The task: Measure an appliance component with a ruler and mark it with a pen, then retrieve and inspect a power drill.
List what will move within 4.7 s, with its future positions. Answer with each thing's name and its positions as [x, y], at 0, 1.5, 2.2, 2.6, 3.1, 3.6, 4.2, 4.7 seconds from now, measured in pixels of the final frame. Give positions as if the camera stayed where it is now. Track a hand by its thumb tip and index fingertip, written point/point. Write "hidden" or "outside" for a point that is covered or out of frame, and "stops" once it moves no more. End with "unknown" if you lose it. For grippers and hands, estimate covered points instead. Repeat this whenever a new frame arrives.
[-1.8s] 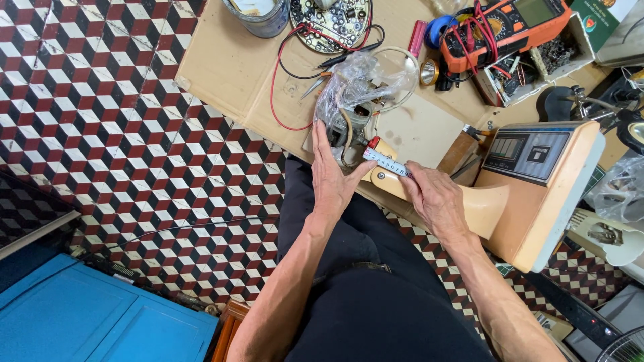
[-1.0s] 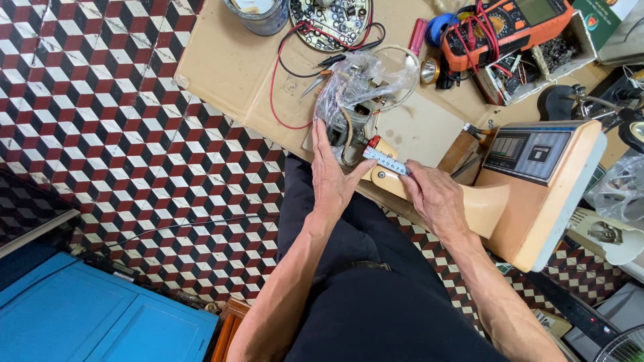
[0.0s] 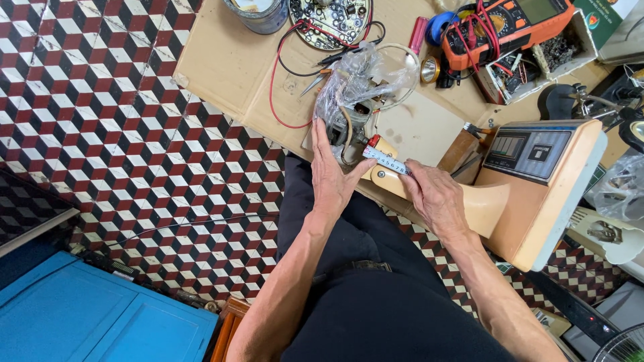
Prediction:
metal ruler: [389, 161] [388, 162] [388, 162] [388, 163] [515, 135] outside [590, 83] [570, 88]
left hand: [375, 162]/[315, 120] [376, 164]/[316, 121] [375, 164]/[316, 121] [375, 164]/[315, 121] [371, 178]/[317, 125] [351, 186]/[325, 129] [333, 190]/[318, 124] [330, 189]/[319, 121]
right hand: [403, 178]/[409, 164] [404, 179]/[409, 164] [404, 179]/[408, 165] [403, 181]/[409, 166] [527, 150]/[531, 135] outside outside outside

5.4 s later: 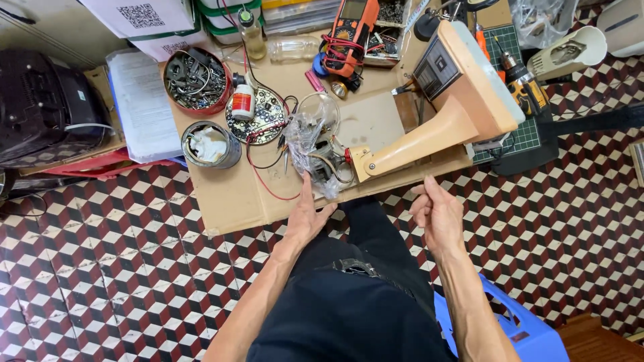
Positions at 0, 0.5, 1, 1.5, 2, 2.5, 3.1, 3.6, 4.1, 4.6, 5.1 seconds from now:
left hand: [335, 207]/[302, 171] [318, 197]/[316, 188] [325, 196]/[325, 201] [338, 177]/[347, 177] [359, 148]/[369, 141] [371, 171]/[375, 169] [382, 177]/[375, 164] [496, 239]/[494, 226] outside outside outside
right hand: [430, 178]/[415, 189] [393, 196]/[385, 198] [395, 204]/[386, 205] [382, 201]/[399, 173] [400, 158]/[404, 145] [418, 198]/[411, 194] [413, 207]/[415, 192] [509, 268]/[511, 256] outside outside outside

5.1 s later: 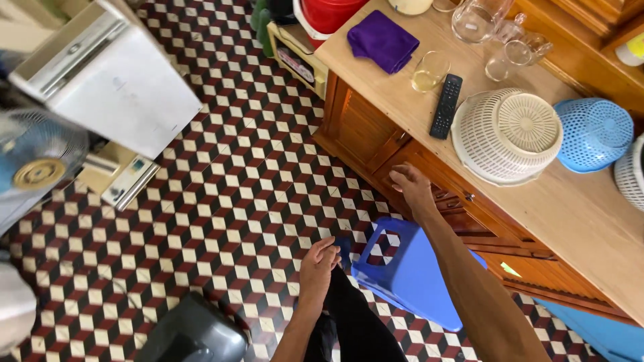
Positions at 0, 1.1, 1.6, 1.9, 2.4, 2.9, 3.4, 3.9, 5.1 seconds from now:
wooden cabinet door: [364, 126] [409, 157] [455, 157] [464, 159] [415, 163] [384, 177] [383, 170] [383, 170] hidden
red corded power drill: hidden [447, 155] [473, 181] [488, 196] [442, 193] [362, 285] [426, 290] outside outside
left hand: [333, 249]/[334, 241] [373, 162]/[371, 150] [400, 157]/[395, 137] [405, 155]/[394, 132] [366, 166]/[351, 150] [367, 235]/[359, 219] [387, 291]/[392, 309] outside outside
right hand: [394, 172]/[392, 168] [346, 255]/[350, 245] [473, 225]/[472, 227] [499, 225]/[499, 229] [456, 250]/[459, 251] [373, 333]/[383, 332] outside/[437, 354] outside unknown

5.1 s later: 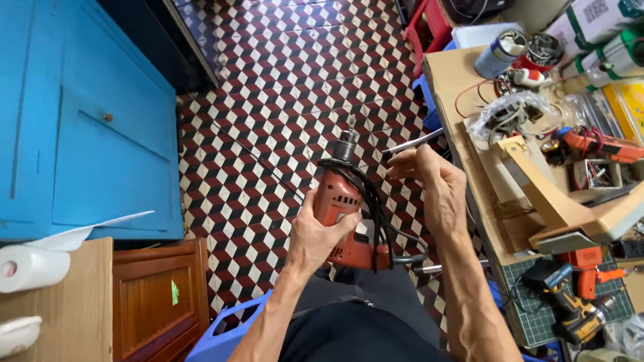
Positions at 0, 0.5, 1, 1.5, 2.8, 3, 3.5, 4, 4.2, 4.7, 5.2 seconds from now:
red corded power drill: [344, 213] [350, 159] [367, 153] [371, 167] [356, 155] [355, 157] [348, 163] [353, 170] [355, 164] [361, 157] [371, 156]
left hand: [360, 220]/[334, 195] [353, 172]/[342, 157] [370, 180]/[355, 162] [376, 205]/[354, 174] [365, 197]/[337, 168] [367, 197]/[341, 169] [349, 191]/[342, 180] [360, 198]/[345, 184] [364, 201]/[341, 182] [368, 198]/[346, 164] [375, 189]/[358, 169]
right hand: [416, 153]/[393, 164] [415, 203]/[407, 224] [392, 174]/[387, 173] [389, 167]/[385, 165] [366, 165]/[373, 161] [373, 159]/[374, 161] [390, 179]/[370, 196] [372, 185]/[377, 174] [372, 172]/[379, 167] [373, 165]/[376, 177] [417, 137]/[406, 142]

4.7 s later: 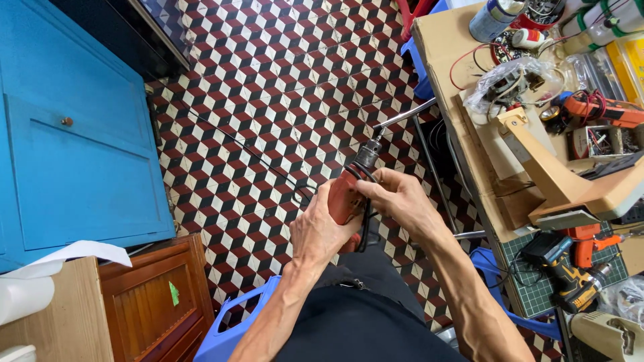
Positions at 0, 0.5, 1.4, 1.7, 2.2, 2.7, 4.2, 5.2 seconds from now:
red corded power drill: [346, 203] [355, 204] [337, 204] [332, 201] [329, 204] [332, 199] [429, 90] [410, 3]
left hand: [362, 217]/[335, 178] [368, 214]/[349, 184] [348, 206]/[336, 188] [343, 202]/[332, 188] [340, 205]/[330, 188] [344, 199]/[329, 180] [440, 90]/[429, 78] outside/[401, 7]
right hand: [365, 182]/[369, 195] [414, 151]/[402, 154] [396, 205]/[390, 199] [405, 188]/[400, 180] [410, 181]/[404, 180] [373, 204]/[368, 200] [487, 70]/[460, 77] [466, 35]/[461, 43]

